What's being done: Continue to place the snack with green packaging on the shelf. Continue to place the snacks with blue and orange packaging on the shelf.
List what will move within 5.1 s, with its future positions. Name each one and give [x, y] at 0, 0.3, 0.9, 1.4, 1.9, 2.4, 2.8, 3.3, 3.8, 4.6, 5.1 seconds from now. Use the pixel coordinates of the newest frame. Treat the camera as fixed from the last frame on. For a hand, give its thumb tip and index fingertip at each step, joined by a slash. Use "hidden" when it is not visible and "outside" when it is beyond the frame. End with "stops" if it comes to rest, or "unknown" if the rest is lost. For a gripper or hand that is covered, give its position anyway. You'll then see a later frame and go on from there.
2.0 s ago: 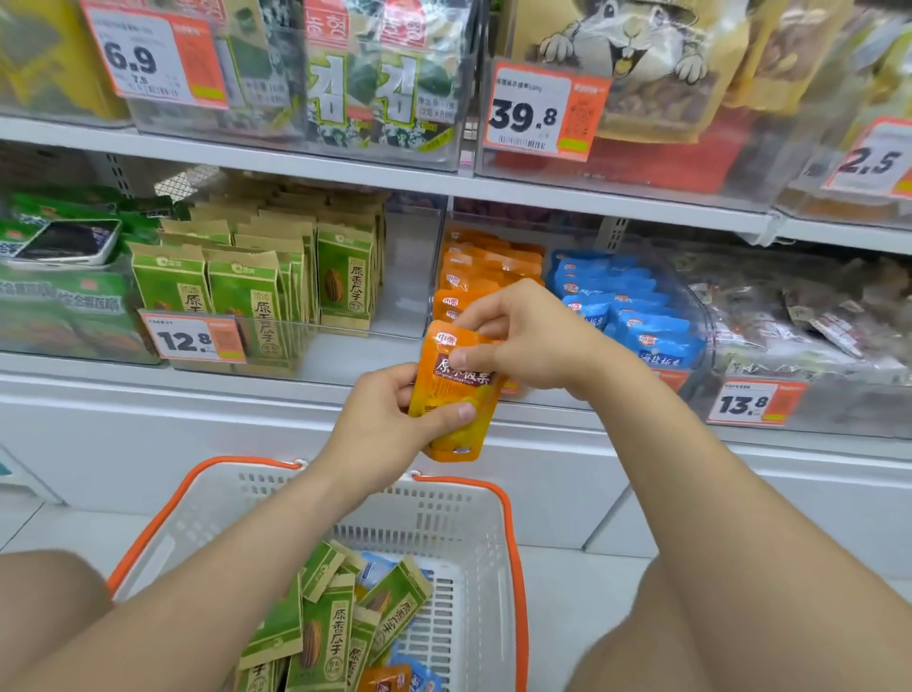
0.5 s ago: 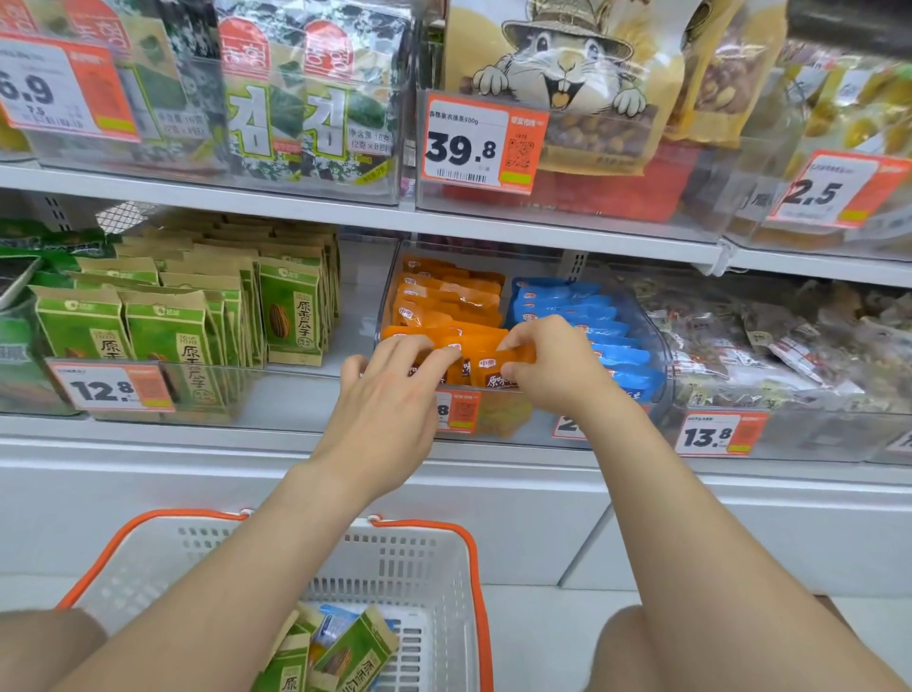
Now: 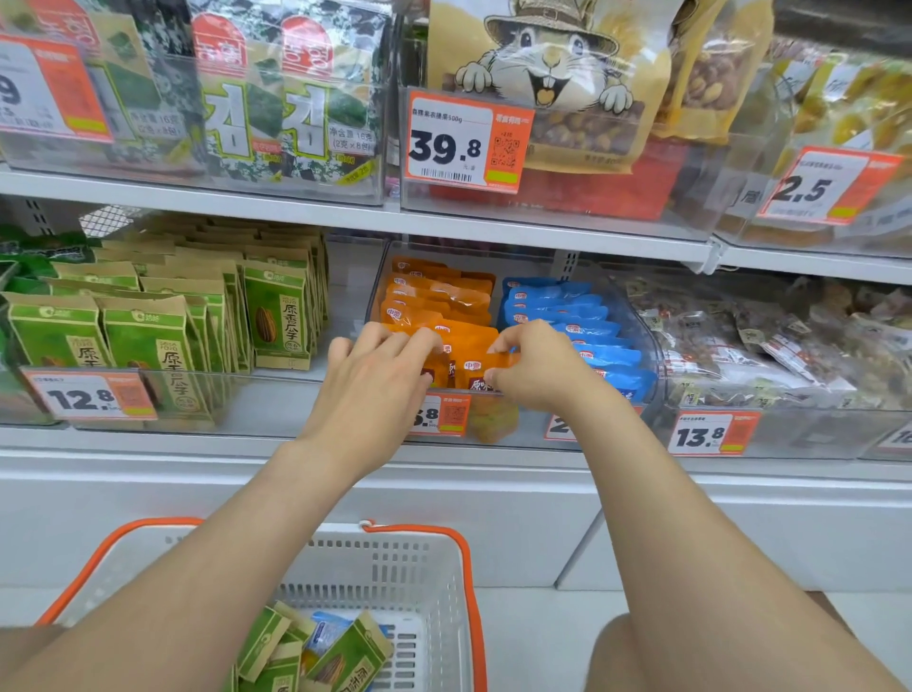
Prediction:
orange snack pouch: [484, 385] [483, 383] [475, 368] [470, 372] [481, 394] stops
orange snack pouch: outside outside outside outside outside outside outside outside outside [407, 498] [516, 282]
left hand: [430, 367]/[435, 344] [411, 372]/[425, 359] [404, 367]/[437, 352] [399, 360]/[427, 343] [388, 375]/[403, 356] [332, 559]/[342, 543] outside outside [377, 674]/[370, 685] [379, 435]/[391, 440] [422, 356]/[436, 323]
right hand: [483, 373]/[486, 364] [480, 368]/[482, 352] [472, 364]/[477, 360] [471, 376]/[481, 373] [464, 357]/[458, 346] [386, 574]/[381, 588] [385, 633]/[377, 637] [378, 619]/[370, 618] [396, 566]/[391, 583] [416, 452]/[402, 439] [561, 257]/[532, 236]

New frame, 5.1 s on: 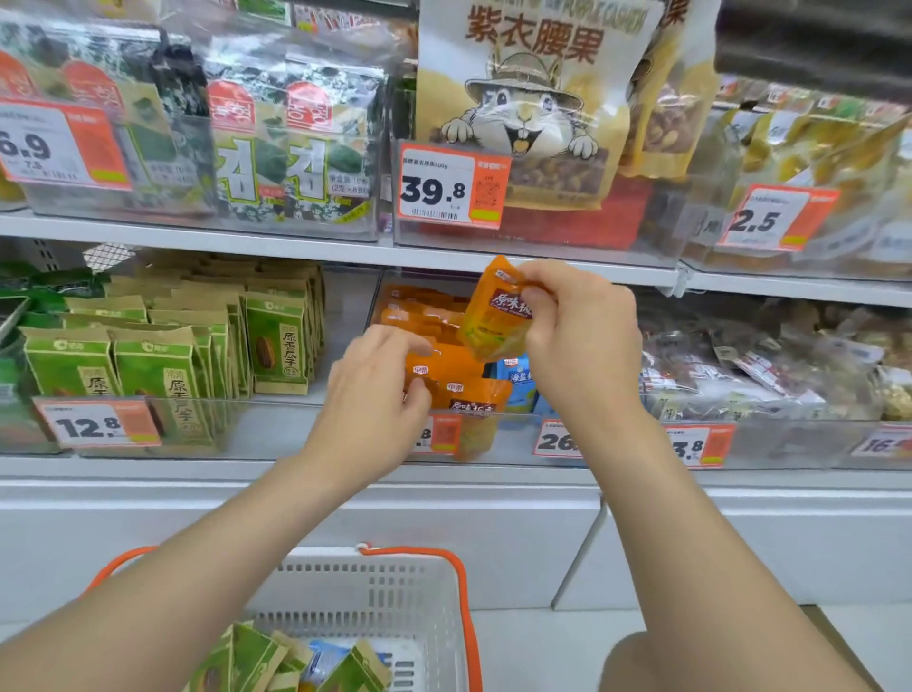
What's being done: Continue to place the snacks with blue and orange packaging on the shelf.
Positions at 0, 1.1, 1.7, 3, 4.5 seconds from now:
orange snack pouch: [499, 310] [484, 386] [492, 387] [513, 394] [513, 394]
blue snack pouch: outside outside outside outside [384, 606]
left hand: [415, 379]/[428, 348] [454, 378]/[442, 378] [449, 384]/[443, 378] [272, 676]/[272, 686] [366, 637]/[371, 608]
right hand: [539, 286]/[513, 268] [503, 364]/[476, 367] [505, 351]/[484, 366] outside [396, 554]/[372, 557]

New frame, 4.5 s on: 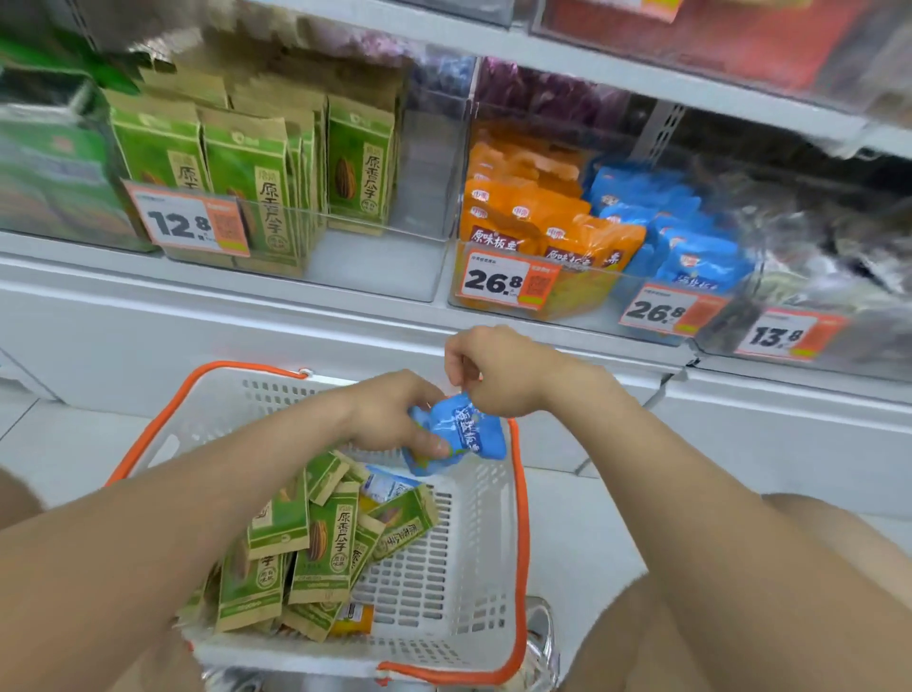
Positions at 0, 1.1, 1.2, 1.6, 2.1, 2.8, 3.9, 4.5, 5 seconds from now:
blue snack pouch: [457, 432] [734, 148] [722, 160] [686, 184] [633, 211] [626, 217] stops
blue snack pouch: [386, 487] [386, 487] [386, 487] [386, 487] [386, 487] [386, 487] [386, 487] [408, 506] [452, 439]
left hand: [446, 451]/[449, 430] [607, 230]/[623, 204] [624, 224]/[637, 201] [632, 233]/[630, 233] [627, 241]/[633, 231] [537, 297]/[523, 299] [378, 476]/[402, 460] [392, 490]/[402, 480] [443, 428]/[450, 445]
right hand: [480, 388]/[460, 385] [750, 156]/[754, 110] [736, 171]/[736, 133] [699, 185]/[701, 150] [656, 216]/[621, 194] [587, 314]/[562, 315] [462, 437]/[449, 437] [461, 428]/[455, 430] [509, 395]/[484, 390]

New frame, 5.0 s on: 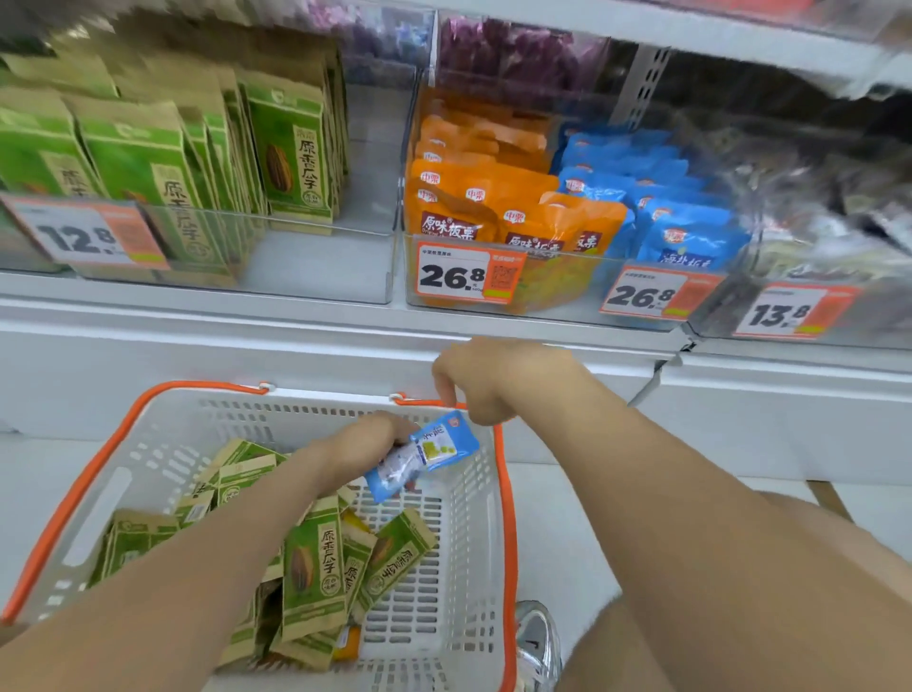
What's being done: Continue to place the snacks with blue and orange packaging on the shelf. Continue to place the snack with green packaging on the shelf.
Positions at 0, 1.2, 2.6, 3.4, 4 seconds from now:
blue snack pouch: [422, 455] [531, 250] [605, 258] [609, 268] [602, 264]
left hand: [411, 442]/[421, 460] [530, 263]/[545, 217] [533, 240]/[591, 169] [551, 264]/[629, 203] [360, 427]/[372, 429]
right hand: [479, 403]/[453, 399] [576, 220]/[530, 212] [640, 229]/[615, 215] [696, 240]/[669, 196] [428, 446]/[420, 450]

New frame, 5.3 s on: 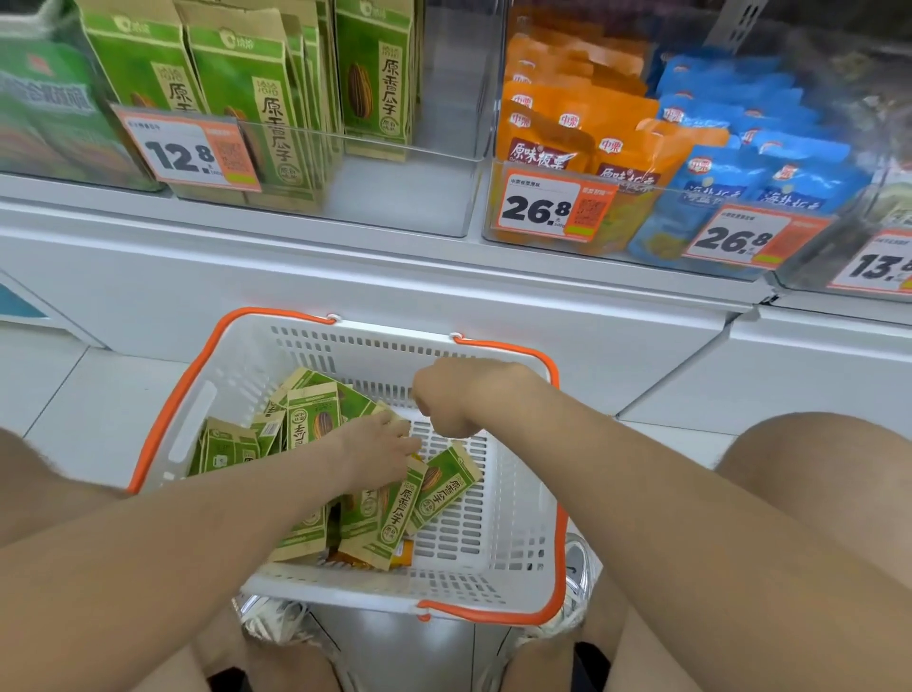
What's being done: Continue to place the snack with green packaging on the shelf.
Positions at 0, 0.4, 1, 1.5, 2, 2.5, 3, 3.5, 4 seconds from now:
green sunflower seed packet: [363, 421] [457, 417] [441, 266] [379, 153] [428, 12] outside [370, 61] [370, 79] [360, 56]
left hand: [377, 469]/[388, 465] [453, 391]/[454, 393] [404, 231]/[427, 257] [307, 69]/[345, 140] [408, 164]/[410, 112] [297, 78]/[261, 23] [323, 108]/outside [316, 110]/[274, 3] [260, 119]/[246, 101]
right hand: [454, 400]/[449, 412] [477, 394]/[499, 378] [460, 288]/[457, 282] [380, 153]/[386, 124] [455, 21]/[462, 4] [421, 16]/outside [387, 80]/[406, 39] [383, 85]/[411, 70] [363, 94]/[357, 78]

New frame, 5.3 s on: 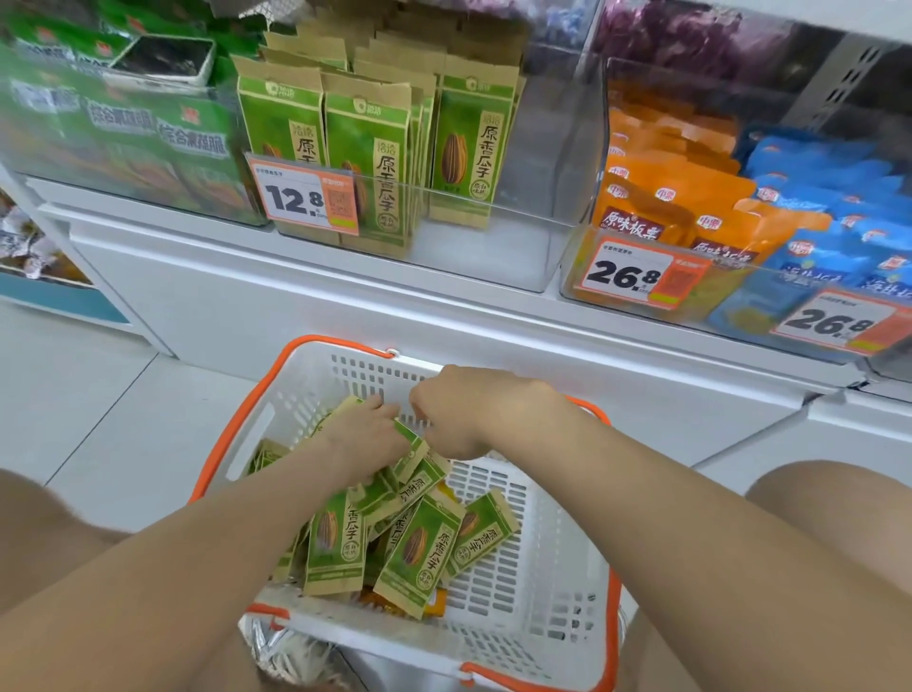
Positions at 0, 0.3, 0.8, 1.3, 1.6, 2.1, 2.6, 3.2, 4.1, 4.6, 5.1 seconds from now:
green sunflower seed packet: [395, 449] [427, 438] [472, 347] [472, 308] [480, 286] [470, 247] [465, 218] [504, 92] [462, 152] stops
left hand: [367, 477]/[386, 453] [440, 429]/[442, 419] [471, 295]/[491, 296] [482, 236]/[489, 263] [493, 225]/[508, 219] [477, 197]/[488, 184] [446, 164]/[467, 156] [397, 218]/[401, 159] [406, 241]/[416, 198] [369, 257]/[384, 244] [347, 436]/[364, 425]
right hand: [437, 419]/[430, 417] [471, 400]/[456, 381] [508, 289]/[512, 312] [514, 259]/[515, 270] [521, 221]/[525, 227] [500, 201]/[515, 212] [488, 180]/[504, 184] [519, 131]/[542, 88] [486, 167]/[495, 168] [495, 169]/[486, 152] [445, 427]/[444, 432]

